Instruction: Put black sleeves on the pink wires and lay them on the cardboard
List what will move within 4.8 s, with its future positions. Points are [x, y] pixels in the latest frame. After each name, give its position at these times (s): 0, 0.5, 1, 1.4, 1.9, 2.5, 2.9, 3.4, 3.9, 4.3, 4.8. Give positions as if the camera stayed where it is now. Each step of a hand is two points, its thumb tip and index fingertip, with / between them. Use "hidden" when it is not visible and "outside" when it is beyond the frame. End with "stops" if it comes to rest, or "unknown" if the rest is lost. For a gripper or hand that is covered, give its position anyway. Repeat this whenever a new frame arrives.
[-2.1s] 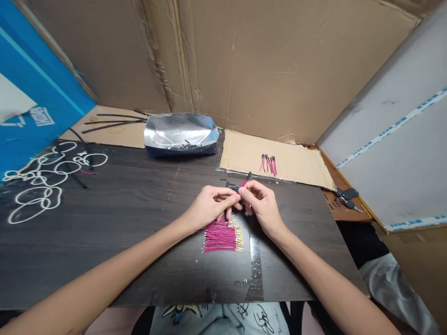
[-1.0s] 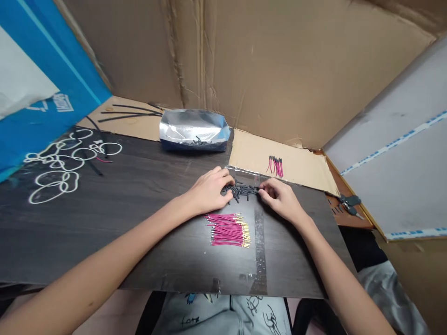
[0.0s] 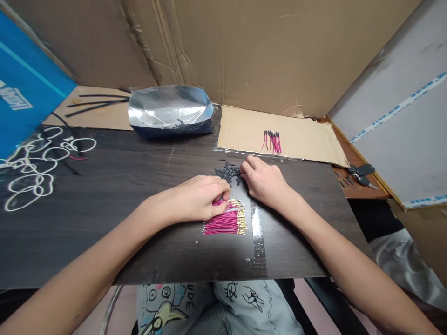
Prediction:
bunch of pink wires: [222, 202] [226, 193] [229, 179] [228, 181] [229, 178] [229, 177] [225, 175] [223, 176] [225, 182] [224, 184] [231, 185]
small black sleeves: hidden hidden [240, 172] [237, 175] [235, 176] [236, 173] [237, 172] [236, 174] [233, 179] [233, 182] [238, 181]
left hand: [224, 204]/[220, 207] [228, 195]/[223, 200] [231, 182]/[226, 187] [232, 182]/[231, 186] [233, 181]/[229, 187] [234, 179]/[230, 184] [230, 175]/[225, 186] [230, 178]/[224, 188] [231, 184]/[222, 195] [232, 187]/[225, 197] [235, 184]/[228, 197]
right hand: [245, 173]/[244, 174] [247, 174]/[246, 172] [245, 172]/[245, 174] [241, 177]/[241, 179] [239, 177]/[238, 179] [238, 177]/[239, 178] [238, 175]/[239, 176] [238, 174]/[236, 178] [235, 181]/[232, 182] [233, 187]/[235, 185] [237, 184]/[240, 181]

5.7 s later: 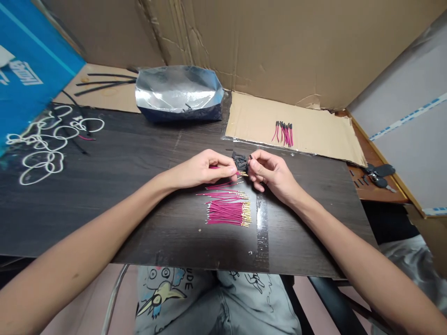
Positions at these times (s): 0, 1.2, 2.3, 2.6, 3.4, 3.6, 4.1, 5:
bunch of pink wires: [234, 172] [227, 165] [229, 166] [230, 167] [233, 174] [236, 179] [234, 166] [225, 161]
small black sleeves: [249, 162] [246, 165] [252, 167] [251, 172] [251, 182] [253, 187] [249, 168] [247, 163]
left hand: [241, 171]/[234, 184] [242, 167]/[238, 175] [242, 168]/[239, 178] [244, 171]/[239, 180] [246, 182]/[243, 189] [249, 189]/[249, 195] [242, 170]/[238, 178] [239, 161]/[237, 170]
right hand: [248, 163]/[251, 168] [247, 166]/[254, 170] [252, 170]/[261, 174] [250, 176]/[260, 177] [252, 190]/[259, 186] [254, 198]/[260, 190] [251, 173]/[254, 176] [253, 167]/[253, 168]

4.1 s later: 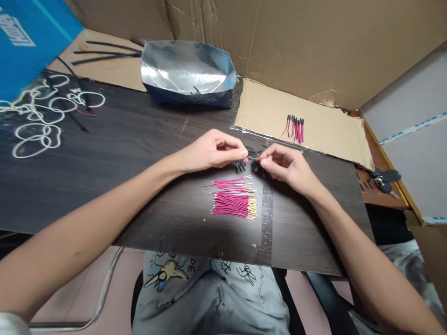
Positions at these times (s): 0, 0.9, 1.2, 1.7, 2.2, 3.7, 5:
bunch of pink wires: [243, 156] [233, 151] [233, 151] [232, 150] [235, 153] [259, 161] [252, 144]
left hand: [252, 161]/[246, 170] [248, 152]/[245, 161] [248, 153]/[245, 161] [249, 154]/[244, 162] [250, 157]/[248, 163] [260, 165]/[251, 175] [260, 149]/[260, 154]
right hand: [260, 165]/[261, 168] [262, 159]/[261, 160] [262, 158]/[263, 156] [262, 158]/[262, 158] [256, 162]/[261, 158] [269, 154]/[263, 157] [252, 155]/[254, 167]

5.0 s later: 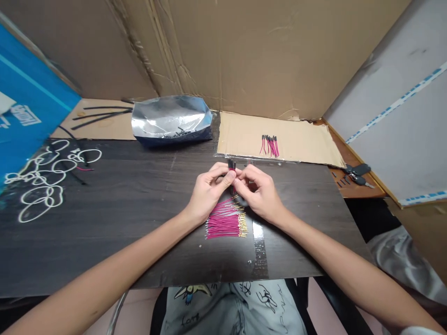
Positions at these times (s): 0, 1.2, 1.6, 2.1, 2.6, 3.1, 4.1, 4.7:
bunch of pink wires: [232, 171] [276, 146] hidden hidden hidden hidden hidden hidden
bunch of pink wires: hidden hidden hidden [230, 205] [232, 205] [229, 194] [236, 183] [240, 191]
small black sleeves: hidden hidden hidden hidden hidden hidden [248, 172] [242, 181]
left hand: [239, 175]/[241, 178] [235, 191]/[239, 191] [230, 198]/[220, 199] [226, 206]/[225, 205] [228, 205]/[226, 204] [224, 197]/[220, 202] [234, 185]/[239, 185] [242, 192]/[238, 200]
right hand: [233, 181]/[237, 190] [279, 149]/[281, 153] [264, 170]/[262, 169] [247, 189]/[244, 187] [243, 189]/[239, 186] [241, 187]/[240, 189] [252, 171]/[251, 176] [246, 179]/[245, 183]

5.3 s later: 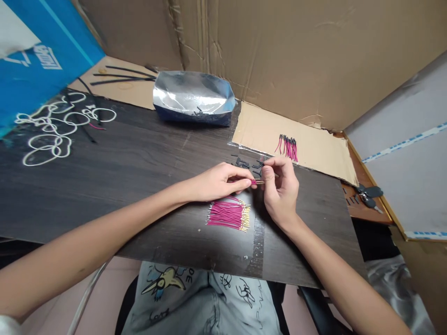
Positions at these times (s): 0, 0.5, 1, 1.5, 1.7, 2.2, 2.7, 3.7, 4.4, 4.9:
bunch of pink wires: [252, 183] [251, 182] [241, 171] stops
small black sleeves: [262, 170] [255, 169] [251, 169] stops
left hand: [254, 185]/[254, 192] [254, 186]/[252, 194] [245, 173]/[236, 179] stops
right hand: [266, 169]/[264, 167] [259, 170]/[257, 167] [253, 171]/[251, 170] [252, 172]/[253, 170] [254, 171]/[255, 169] [253, 173]/[254, 170] [254, 173]/[256, 169] [253, 173]/[258, 170] [252, 175]/[257, 174] [251, 176]/[256, 175]

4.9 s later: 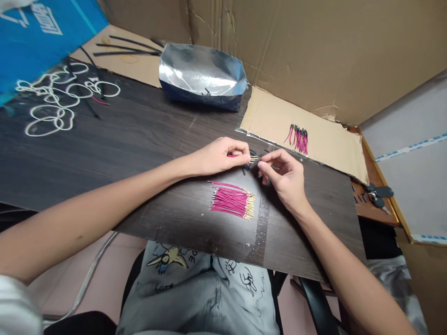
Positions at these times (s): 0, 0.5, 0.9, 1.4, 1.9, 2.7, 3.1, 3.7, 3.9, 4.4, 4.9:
right hand: [258, 164]/[263, 163] [255, 171]/[261, 165] [255, 168]/[260, 166] [258, 171]/[260, 170] [258, 171]/[257, 172] [260, 168]/[267, 171] [266, 162]/[266, 164] [265, 165]/[263, 167] [262, 167]/[262, 168] [261, 163]/[261, 165] [256, 172]/[257, 160]

